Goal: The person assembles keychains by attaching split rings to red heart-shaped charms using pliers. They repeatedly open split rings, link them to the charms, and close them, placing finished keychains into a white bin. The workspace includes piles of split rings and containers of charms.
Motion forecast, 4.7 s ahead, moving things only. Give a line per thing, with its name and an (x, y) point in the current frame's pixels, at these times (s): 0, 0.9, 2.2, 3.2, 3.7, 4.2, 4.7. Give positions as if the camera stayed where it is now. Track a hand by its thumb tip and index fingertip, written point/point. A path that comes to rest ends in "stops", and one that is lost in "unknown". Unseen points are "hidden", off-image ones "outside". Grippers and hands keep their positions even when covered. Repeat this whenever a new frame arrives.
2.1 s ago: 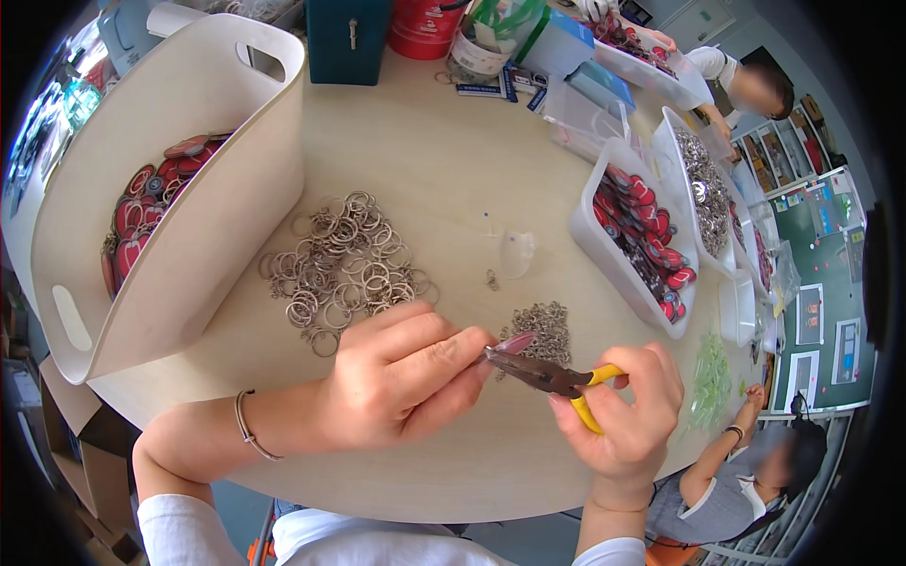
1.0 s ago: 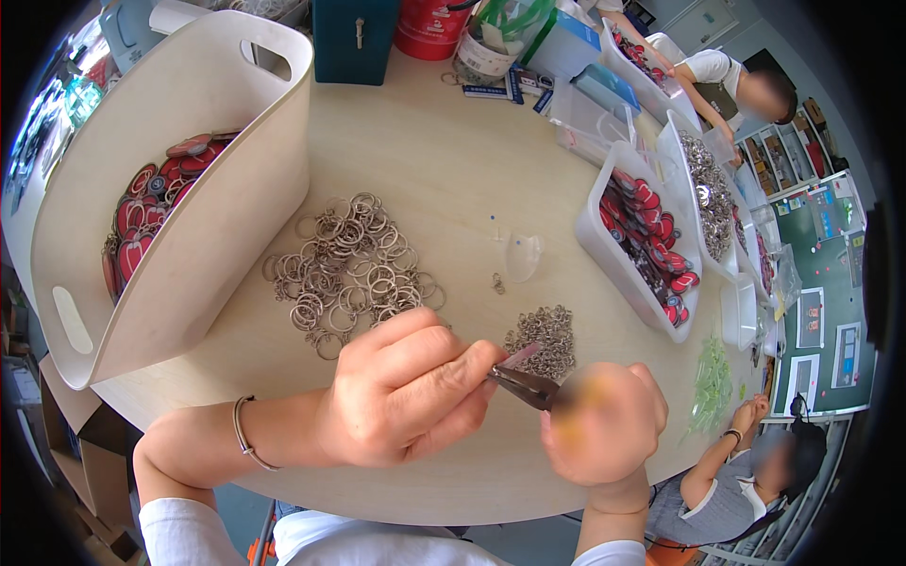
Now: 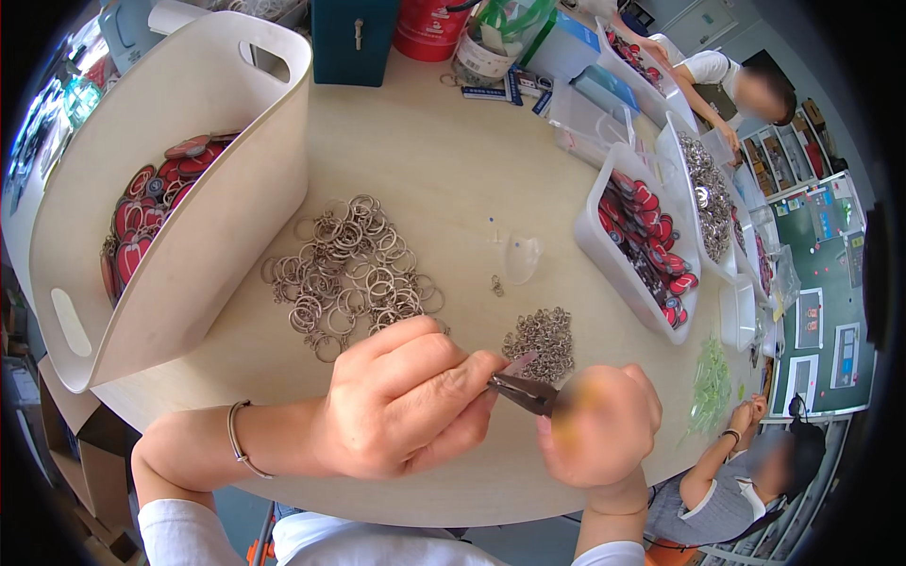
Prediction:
yellow-handled pliers: (552, 402) (538, 353) (529, 302) (535, 298) (555, 294) (508, 277) (524, 283)
red heart keychain: (517, 365) (462, 252) hidden hidden hidden hidden hidden
metal split ring: hidden hidden (486, 337) (477, 363) (468, 396) (469, 402) (469, 391)
left hand: (460, 388)/(485, 355) (367, 308)/(408, 266) (476, 334)/(498, 354) (489, 356)/(492, 365) (488, 375)/(488, 384) (490, 378)/(483, 395) (489, 367)/(487, 378)
right hand: (538, 414)/(575, 418) (495, 396)/(534, 384) (499, 347)/(505, 341) (518, 334)/(529, 326) (547, 323)/(557, 315) (500, 308)/(509, 297) (506, 318)/(514, 310)

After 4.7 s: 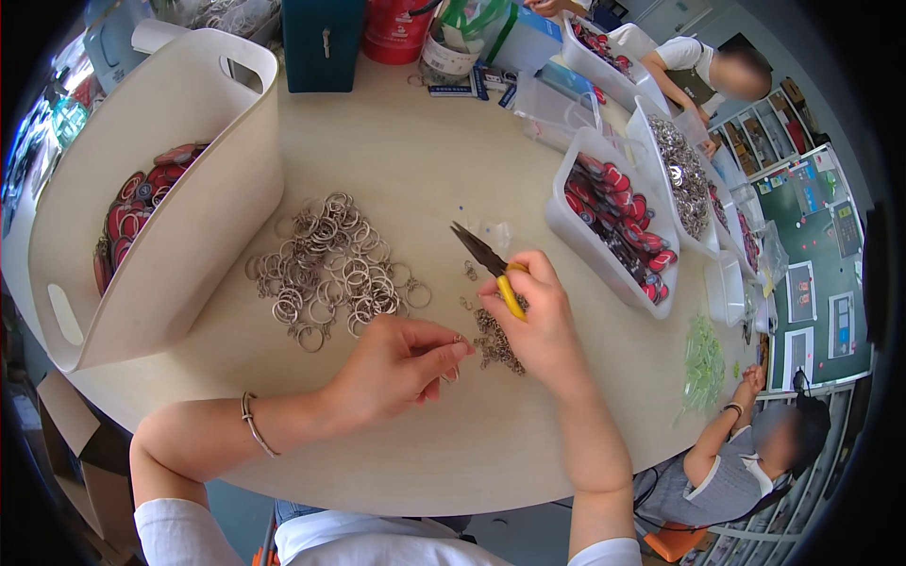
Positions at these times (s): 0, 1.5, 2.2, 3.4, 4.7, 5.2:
yellow-handled pliers: (498, 267) (495, 305) (497, 308) (530, 288) (595, 285) (550, 304)
red heart charm: hidden hidden hidden hidden (551, 294) (490, 320)
metal split ring: (450, 374) (457, 358) (457, 352) (443, 380) stops
left hand: (468, 348)/(468, 360) (463, 362)/(478, 349) (464, 362)/(467, 351) (447, 365)/(463, 362) (449, 357)/(461, 354) (455, 358)/(461, 348)
right hand: (483, 302)/(491, 294) (474, 349)/(485, 342) (485, 346)/(509, 338) (531, 314)/(545, 301) (562, 314)/(567, 320) (493, 346)/(495, 345)

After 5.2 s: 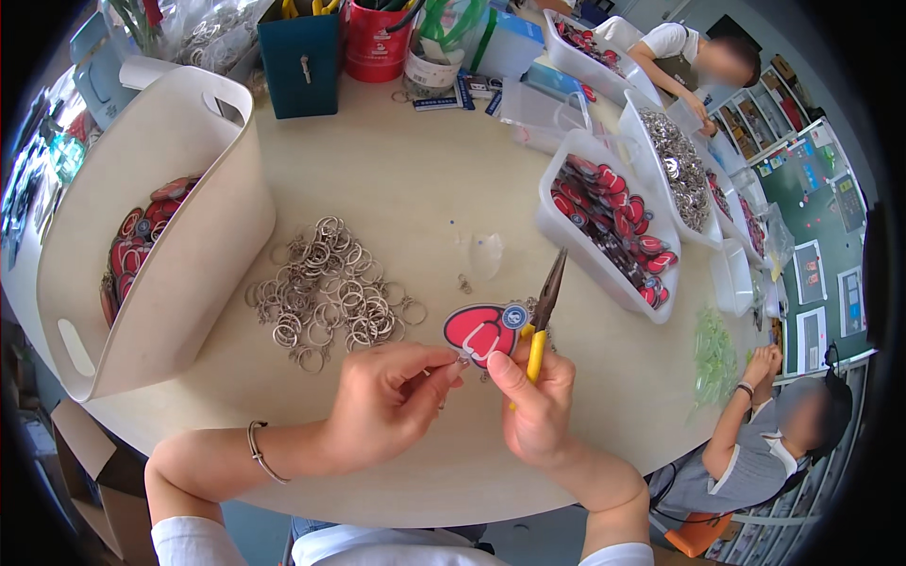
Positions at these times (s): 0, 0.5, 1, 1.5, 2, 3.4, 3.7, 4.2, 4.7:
yellow-handled pliers: (542, 314) (551, 328) (533, 323) (529, 344) (528, 359) (526, 388) (527, 392) (526, 397) (517, 401)
red heart charm: (483, 334) (485, 339) (483, 339) (476, 335) (479, 346) (481, 346) (490, 355) (491, 363) (484, 358)
left hand: (451, 373)/(456, 363) (452, 374)/(457, 363) (438, 362)/(447, 351) (422, 348)/(441, 327) (409, 362)/(449, 336) (434, 372)/(457, 344) (436, 379)/(461, 350) (444, 387)/(460, 359) (442, 386)/(457, 362)
right hand: (487, 359)/(489, 358) (484, 364)/(490, 367) (477, 363)/(482, 369) (515, 373)/(547, 364) (537, 376)/(560, 369) (524, 408)/(547, 404) (522, 408)/(544, 406) (527, 409)/(548, 408) (520, 410)/(541, 412)

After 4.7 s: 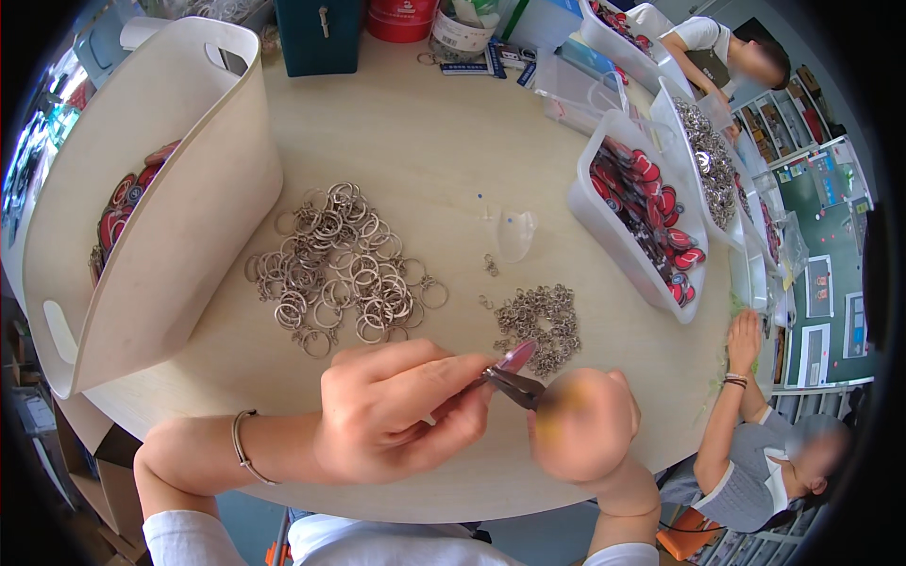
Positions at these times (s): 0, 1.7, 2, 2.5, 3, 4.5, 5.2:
yellow-handled pliers: (539, 398) (551, 373) (480, 280) (491, 257) (521, 295) (508, 332) (505, 325)
red heart charm: (517, 355) (512, 351) (95, 145) hidden hidden hidden hidden
metal split ring: (435, 293) (435, 293) (435, 293) (462, 321) (497, 355) (478, 379) (476, 385)
left hand: (466, 383)/(487, 359) (462, 363)/(497, 334) (69, 141)/(70, 135) (385, 319)/(388, 291) (479, 375)/(499, 376) (480, 380)/(484, 374) (473, 387)/(479, 379)
right hand: (541, 407)/(564, 411) (541, 387)/(573, 386) (473, 328)/(494, 310) (474, 305)/(490, 297) (508, 348)/(518, 336) (502, 385)/(513, 369) (503, 373)/(519, 359)

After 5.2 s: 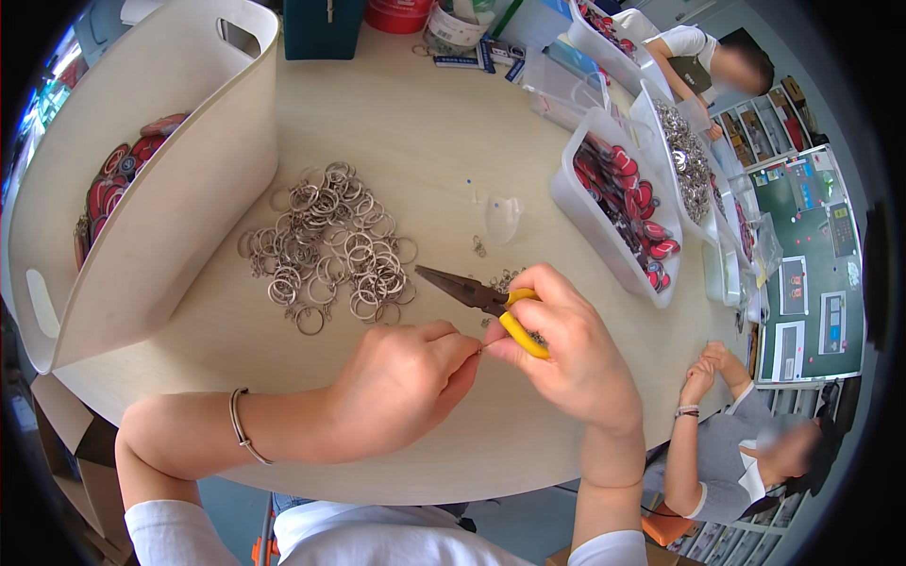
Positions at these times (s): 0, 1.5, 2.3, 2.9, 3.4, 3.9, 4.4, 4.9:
yellow-handled pliers: (494, 301) (653, 257) (556, 306) (549, 358) (546, 361) (544, 381) (538, 384) (533, 390)
red heart charm: hidden (604, 279) (513, 353) (490, 361) (488, 337) (508, 332) (506, 332) (510, 340)
left hand: (464, 363)/(470, 353) (460, 351)/(468, 347) (452, 365)/(475, 350) (437, 349)/(479, 325) (462, 341)/(482, 319) (461, 354)/(486, 326) (450, 357)/(487, 324) (457, 368)/(495, 331)
right hand: (493, 347)/(508, 334) (619, 271)/(622, 292) (524, 346)/(539, 350) (534, 388)/(567, 372) (539, 376)/(568, 380) (525, 401)/(558, 400) (511, 406)/(543, 402) (514, 406)/(550, 413)

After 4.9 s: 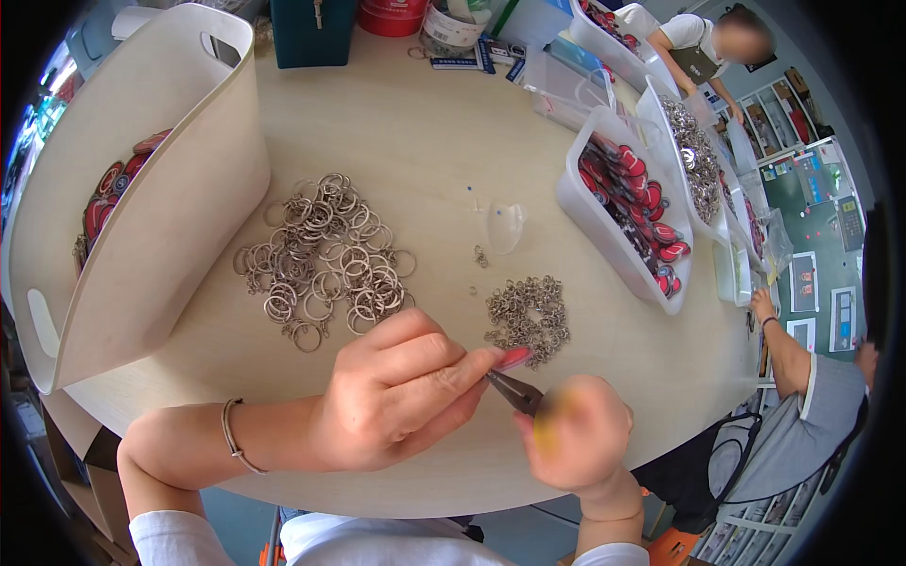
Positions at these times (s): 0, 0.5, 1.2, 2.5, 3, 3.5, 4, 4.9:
yellow-handled pliers: (538, 405) (536, 395) (519, 272) (490, 220) (515, 259) (483, 257) (536, 280) (524, 282)
red heart charm: (511, 358) (512, 358) (62, 96) hidden hidden hidden hidden hidden
metal split ring: hidden hidden hidden (465, 262) (435, 305) (438, 324) (445, 378) (462, 341)
left hand: (458, 386)/(495, 350) (463, 384)/(495, 348) (87, 168)/(99, 88) (436, 339)/(446, 343) (436, 286)/(451, 291) (447, 296)/(463, 308) (478, 349)/(494, 355) (460, 358)/(471, 351)
right hand: (518, 420)/(555, 429) (519, 413)/(551, 414) (498, 326)/(512, 308) (462, 271)/(478, 259) (480, 315)/(490, 293) (482, 295)/(488, 283) (503, 337)/(508, 336) (480, 334)/(480, 336)

